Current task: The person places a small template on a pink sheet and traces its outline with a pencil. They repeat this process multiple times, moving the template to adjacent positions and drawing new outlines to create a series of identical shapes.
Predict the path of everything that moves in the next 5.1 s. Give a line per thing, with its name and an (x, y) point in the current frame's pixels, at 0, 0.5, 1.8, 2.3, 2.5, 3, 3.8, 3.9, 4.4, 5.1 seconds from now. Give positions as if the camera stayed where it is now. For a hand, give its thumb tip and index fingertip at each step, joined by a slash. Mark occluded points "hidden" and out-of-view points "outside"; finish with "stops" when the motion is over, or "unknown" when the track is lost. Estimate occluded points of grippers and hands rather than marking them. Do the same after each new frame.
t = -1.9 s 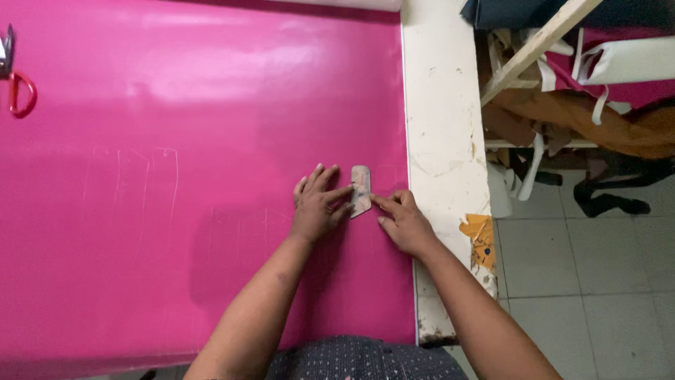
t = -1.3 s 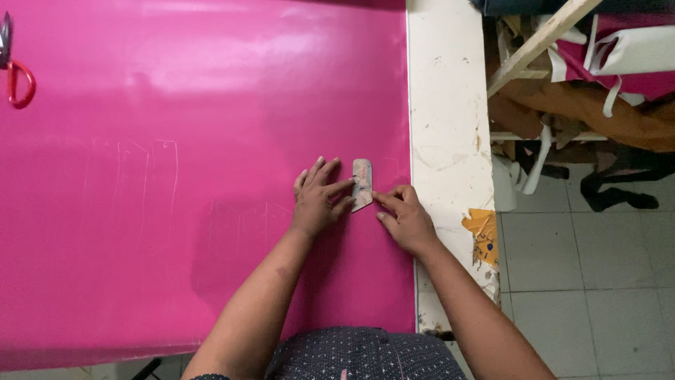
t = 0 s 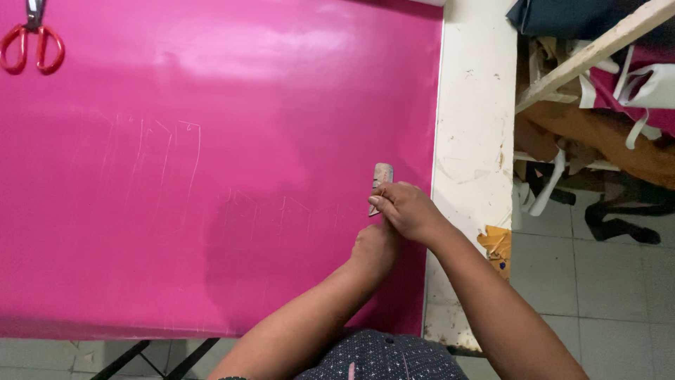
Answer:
thin yellow pencil: hidden hidden hidden hidden hidden hidden hidden hidden (400, 193) (433, 192)
left hand: (390, 239)/(389, 232) (390, 237)/(380, 206) (391, 224)/(384, 202) (380, 216)/(382, 217) (378, 214)/(385, 211) (375, 209)/(381, 207) (372, 209)/(374, 205) (372, 210)/(374, 205) (372, 213)/(371, 206) (369, 216)/(389, 201)
right hand: (371, 198)/(373, 196) (380, 194)/(381, 192) (375, 175)/(380, 173) (379, 164)/(385, 164) (383, 155)/(389, 154) (402, 174)/(404, 172) (378, 216)/(380, 212) (386, 210)/(386, 208) (400, 190)/(399, 189) (431, 186)/(422, 191)

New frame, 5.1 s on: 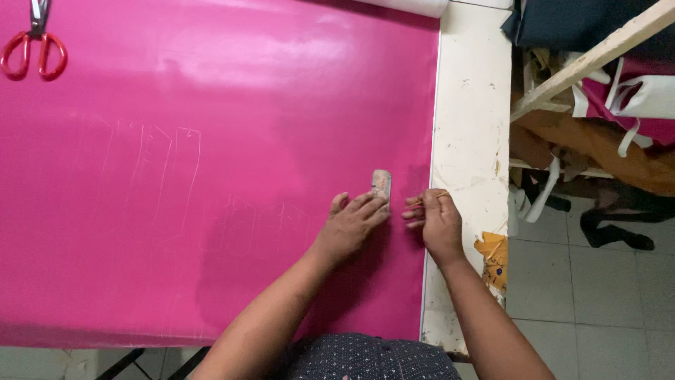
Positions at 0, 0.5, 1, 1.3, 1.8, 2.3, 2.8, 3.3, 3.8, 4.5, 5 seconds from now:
small notched cardboard template: (381, 192) (322, 179) (322, 180) (322, 180) (323, 180) (324, 179) (321, 171) (321, 171) (329, 175) (351, 215) (372, 221)
thin yellow pencil: (430, 198) (422, 220) (431, 218) (428, 217) (404, 217) (425, 225) (420, 245) (420, 247) (434, 254) (431, 259) (411, 222)
left hand: (367, 222)/(386, 208) (322, 221)/(319, 195) (322, 220)/(317, 196) (322, 220)/(317, 196) (324, 221)/(320, 196) (327, 220)/(325, 196) (302, 298)/(297, 272) (300, 283)/(297, 270) (321, 191)/(311, 167) (344, 227)/(343, 231) (356, 247)/(363, 254)
right hand: (428, 192)/(419, 197) (413, 223)/(410, 218) (412, 220)/(414, 218) (412, 217)/(413, 217) (389, 216)/(392, 216) (417, 222)/(409, 227) (420, 259)/(416, 244) (420, 258)/(417, 243) (425, 252)/(428, 248) (426, 257)/(430, 253) (382, 219)/(375, 224)

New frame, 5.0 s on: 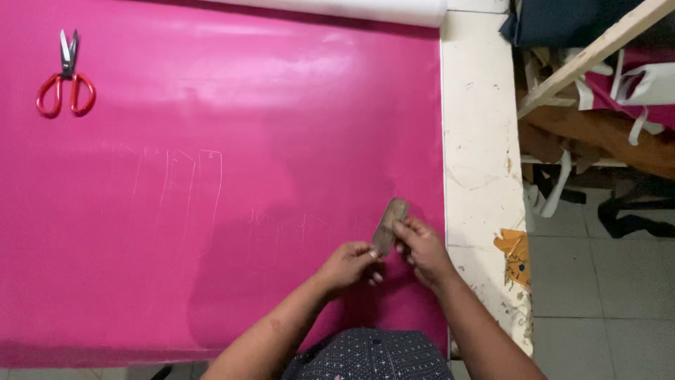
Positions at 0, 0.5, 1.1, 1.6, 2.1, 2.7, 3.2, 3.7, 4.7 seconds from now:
small notched cardboard template: (389, 226) (392, 197) (404, 185) (409, 180) (400, 185) (376, 198) stops
thin yellow pencil: (427, 225) (406, 194) (417, 179) (421, 172) (410, 188) (396, 209) stops
left hand: (375, 253)/(382, 259) (360, 224)/(359, 215) (377, 222)/(377, 208) (380, 258)/(381, 239) (371, 257)/(371, 243) (365, 213)/(365, 186) (366, 219)/(361, 192) (364, 211)/(363, 194) (365, 213)/(363, 194)
right hand: (398, 224)/(392, 228) (394, 198)/(406, 189) (404, 185)/(420, 177) (409, 179)/(426, 170) (407, 177)/(412, 170) (393, 219)/(388, 201) (391, 219)/(384, 199) (389, 219)/(384, 199) (386, 225)/(385, 202)

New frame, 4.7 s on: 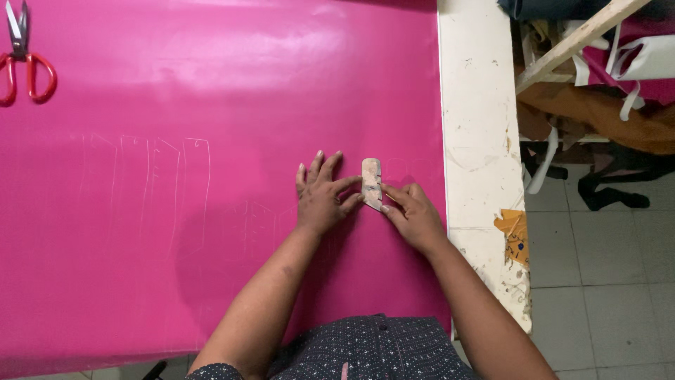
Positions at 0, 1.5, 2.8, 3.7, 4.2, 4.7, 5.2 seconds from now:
thin yellow pencil: (391, 197) (390, 198) hidden (393, 167) (393, 181) (393, 183) (392, 199)
left hand: (363, 199)/(359, 180) (363, 198)/(360, 182) (389, 227)/(371, 195) (381, 220)/(377, 214) (368, 203)/(378, 198) (367, 204)/(377, 197) (367, 198)/(369, 193)
right hand: (384, 210)/(382, 187) (383, 212)/(382, 186) (364, 178)/(368, 178) (393, 167)/(397, 164) (393, 183)/(397, 177) (392, 185)/(395, 179) (394, 202)/(395, 197)

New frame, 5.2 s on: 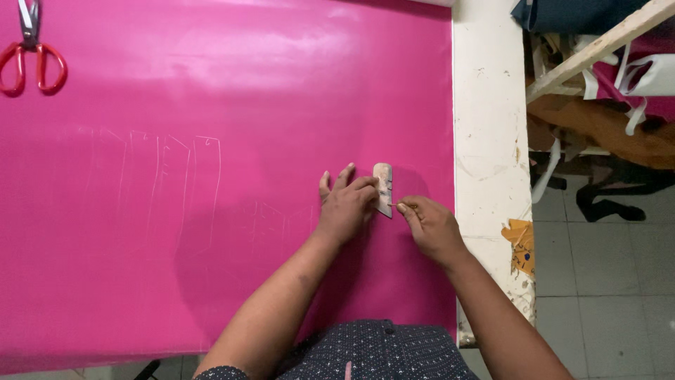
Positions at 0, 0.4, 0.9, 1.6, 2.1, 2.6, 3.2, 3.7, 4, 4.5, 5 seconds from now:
small notched cardboard template: (383, 189) (383, 189) (382, 188) (383, 190) (357, 185) (354, 186) (355, 186) (355, 186) (355, 186) (358, 185) (361, 185)
thin yellow pencil: (400, 205) (404, 219) (386, 211) (406, 192) (398, 192) hidden hidden hidden hidden (384, 182) hidden
left hand: (373, 202)/(376, 197) (373, 203)/(374, 201) (372, 204)/(371, 202) (372, 204)/(372, 201) (331, 191)/(333, 174) (344, 201)/(344, 182) (346, 199)/(345, 181) (346, 200)/(345, 181) (346, 199)/(345, 182) (365, 216)/(361, 200) (377, 236)/(376, 232)
right hand: (401, 207)/(402, 202) (404, 221)/(405, 217) (390, 210)/(389, 205) (414, 184)/(405, 188) (392, 198)/(383, 187) (377, 213)/(368, 188) (374, 217)/(368, 190) (375, 216)/(369, 189) (374, 216)/(368, 189) (381, 184)/(378, 182) (347, 196)/(349, 192)

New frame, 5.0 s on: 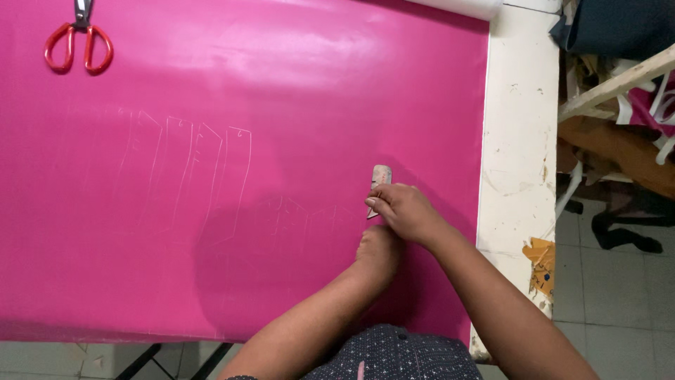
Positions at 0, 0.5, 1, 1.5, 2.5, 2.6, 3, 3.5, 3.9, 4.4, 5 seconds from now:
thin yellow pencil: hidden hidden hidden hidden (386, 156) (390, 159) (400, 187) (398, 210) (390, 210) (397, 193) (424, 225)
left hand: (390, 242)/(389, 238) (390, 242)/(388, 242) (388, 235)/(382, 221) (390, 227)/(378, 197) (374, 210)/(382, 210) (375, 210)/(383, 211) (375, 210)/(383, 208) (371, 208)/(370, 191) (371, 207)/(367, 193) (371, 208)/(369, 194) (354, 222)/(362, 205)
right hand: (368, 199)/(370, 196) (369, 201)/(372, 197) (373, 195)/(376, 192) (379, 180)/(381, 179) (382, 156)/(385, 157) (386, 158)/(390, 159) (399, 187)/(401, 186) (395, 212)/(396, 211) (394, 209)/(391, 208) (396, 194)/(396, 191) (422, 235)/(425, 217)

